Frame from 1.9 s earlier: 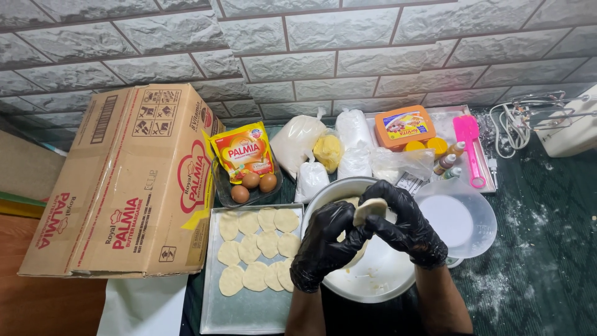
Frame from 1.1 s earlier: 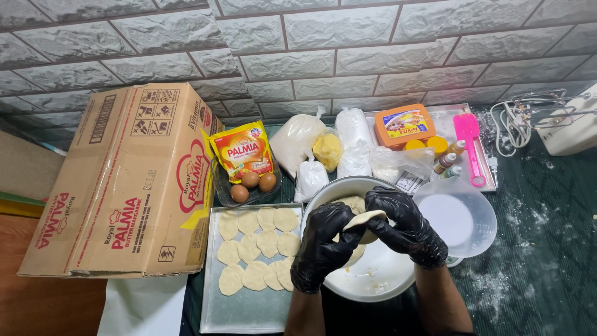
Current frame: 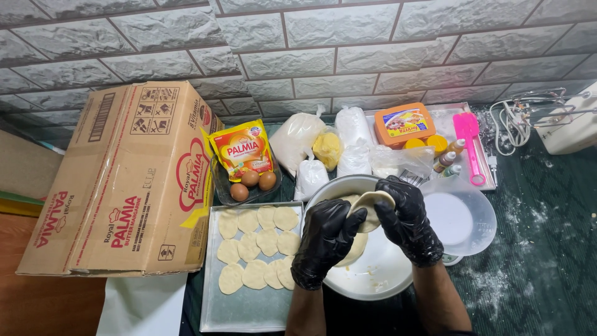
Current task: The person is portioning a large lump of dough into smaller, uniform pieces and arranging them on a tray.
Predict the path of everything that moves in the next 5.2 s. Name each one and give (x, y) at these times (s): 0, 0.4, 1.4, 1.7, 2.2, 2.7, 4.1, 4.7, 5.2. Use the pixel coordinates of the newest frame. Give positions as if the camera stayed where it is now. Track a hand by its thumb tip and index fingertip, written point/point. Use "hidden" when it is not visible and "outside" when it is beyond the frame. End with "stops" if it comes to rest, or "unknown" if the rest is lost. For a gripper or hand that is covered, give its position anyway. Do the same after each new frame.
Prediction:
flattened dough disc: (370, 208) (370, 220) (358, 218) (360, 223) (358, 219) (358, 219) (355, 219) (348, 223) (341, 217)
left hand: (362, 215)/(352, 227) (365, 218)/(356, 222) (352, 217)/(352, 216) (349, 215)/(348, 220) (355, 217)/(353, 212) (360, 217)/(363, 216) (352, 217)/(352, 216) (353, 219)/(357, 215) (345, 212)/(344, 209)
right hand: (388, 201)/(377, 198) (383, 207)/(377, 214) (366, 218)/(369, 215) (360, 222)/(376, 221) (370, 220)/(374, 208) (360, 216)/(378, 223) (356, 225)/(365, 217) (354, 226)/(358, 219) (348, 228)/(355, 216)

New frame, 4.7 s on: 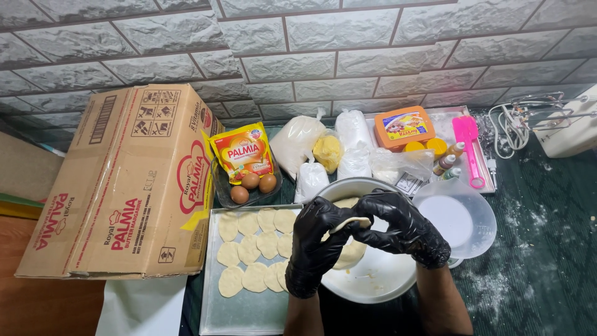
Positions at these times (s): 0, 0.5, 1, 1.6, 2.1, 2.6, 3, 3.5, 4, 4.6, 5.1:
flattened dough disc: (349, 225) (342, 219) (358, 223) (360, 226) (361, 230) (368, 218) (364, 228) (363, 223) (367, 229) (381, 223) (364, 223)
left hand: (354, 222)/(358, 218) (346, 214)/(345, 211) (350, 211)/(345, 218) (354, 223)/(353, 222) (356, 227)/(354, 227) (362, 230)/(351, 222) (360, 227)/(349, 236) (358, 220)/(349, 235) (359, 225)/(348, 239) (371, 231)/(356, 242) (362, 229)/(359, 222)
right hand: (355, 228)/(358, 221) (349, 231)/(356, 219) (361, 225)/(356, 212) (370, 222)/(370, 220) (369, 227)/(373, 228) (379, 220)/(377, 217) (373, 228)/(365, 227) (368, 226)/(365, 210) (378, 219)/(373, 233) (390, 224)/(386, 214) (367, 225)/(370, 222)

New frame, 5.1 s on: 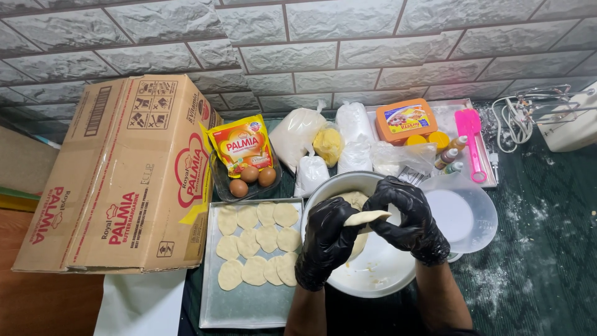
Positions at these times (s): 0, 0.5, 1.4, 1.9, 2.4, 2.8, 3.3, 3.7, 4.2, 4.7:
flattened dough disc: (367, 218) (368, 214) (369, 214) (368, 213) (376, 216) (388, 209) (381, 208) (383, 220) (359, 236) (223, 277)
left hand: (364, 225)/(361, 217) (365, 220)/(351, 221) (354, 213)/(359, 208) (361, 220)/(357, 223) (373, 222)/(357, 230) (373, 222)/(359, 226) (379, 228)/(368, 236) (379, 228)/(366, 238) (350, 238)/(343, 239) (220, 277)/(220, 271)
right hand: (370, 221)/(373, 218) (379, 210)/(378, 224) (375, 210)/(375, 213) (384, 206)/(374, 199) (366, 216)/(370, 206) (382, 199)/(381, 199) (388, 197)/(386, 198) (404, 200)/(395, 214) (366, 226)/(364, 224) (348, 246)/(340, 236)

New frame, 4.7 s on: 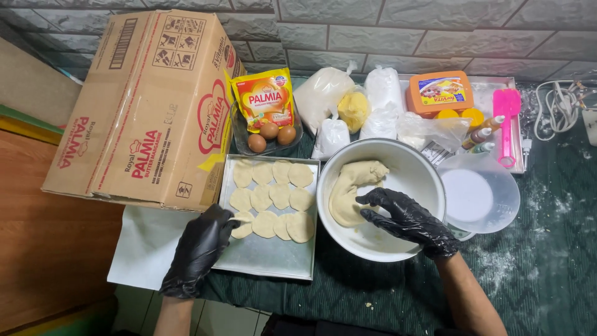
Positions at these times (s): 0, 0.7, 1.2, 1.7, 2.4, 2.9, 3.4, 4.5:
flattened dough disc: (239, 224) (238, 253) (238, 250) (238, 248) stops
large lump of dough: (348, 189) (348, 189) (348, 189) (348, 189) (366, 193) stops
left hand: (236, 223)/(237, 218) (231, 239)/(232, 251) (228, 238)/(231, 247) (311, 200)/(305, 200) (363, 181)/(360, 179) (364, 182)/(360, 172) (364, 185)/(366, 158) (370, 181)/(368, 161)
right hand: (366, 211)/(359, 201) (377, 216)/(362, 203) (384, 214)/(360, 208) (379, 202)/(377, 187) (374, 169)/(377, 157) (370, 175)/(373, 154) (373, 183)/(375, 167) (433, 161)/(430, 155)

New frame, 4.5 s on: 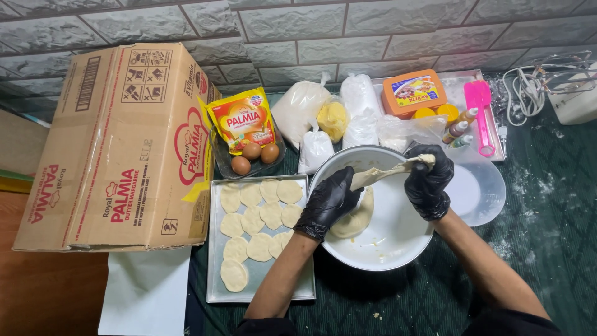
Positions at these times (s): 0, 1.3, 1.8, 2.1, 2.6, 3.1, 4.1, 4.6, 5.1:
large lump of dough: (355, 204) (361, 203) (361, 208) (365, 211) (367, 207) (350, 196) stops
small piece of dough: (422, 161) (443, 193) (443, 193) (443, 193) (437, 188) (397, 192) (380, 192) (375, 196) (395, 176)
left hand: (359, 189)/(354, 169) (353, 190)/(350, 179) (357, 200)/(352, 177) (360, 202)/(360, 191) (372, 193)/(385, 196) (395, 207)/(392, 188) (381, 201)/(375, 184) (367, 191)/(363, 191) (384, 199)/(372, 180)
right hand: (418, 163)/(414, 157) (475, 175)/(472, 165) unknown

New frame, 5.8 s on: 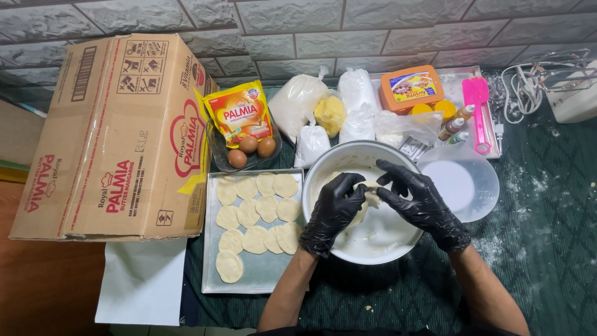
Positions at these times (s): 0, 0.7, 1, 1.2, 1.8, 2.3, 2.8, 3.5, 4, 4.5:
small piece of dough: (369, 189) (369, 190) (376, 189) (373, 194) (376, 194) (342, 173) (343, 174) (358, 183) (465, 159) (470, 180)
left hand: (362, 183)/(363, 180) (354, 180)/(362, 179) (362, 185)/(366, 179) (379, 205)/(376, 187) (373, 198)/(365, 199) (343, 175)/(343, 178) (345, 176)/(341, 182) (354, 186)/(354, 178) (368, 187)/(370, 169) (365, 184)/(366, 171)
right hand: (380, 190)/(380, 166) (377, 196)/(368, 177) (383, 176)/(382, 192) (375, 190)/(379, 181) (382, 198)/(386, 196) (378, 179)/(374, 173) (365, 191)/(362, 178) (367, 188)/(363, 172) (467, 168)/(473, 161) (504, 185)/(505, 176)

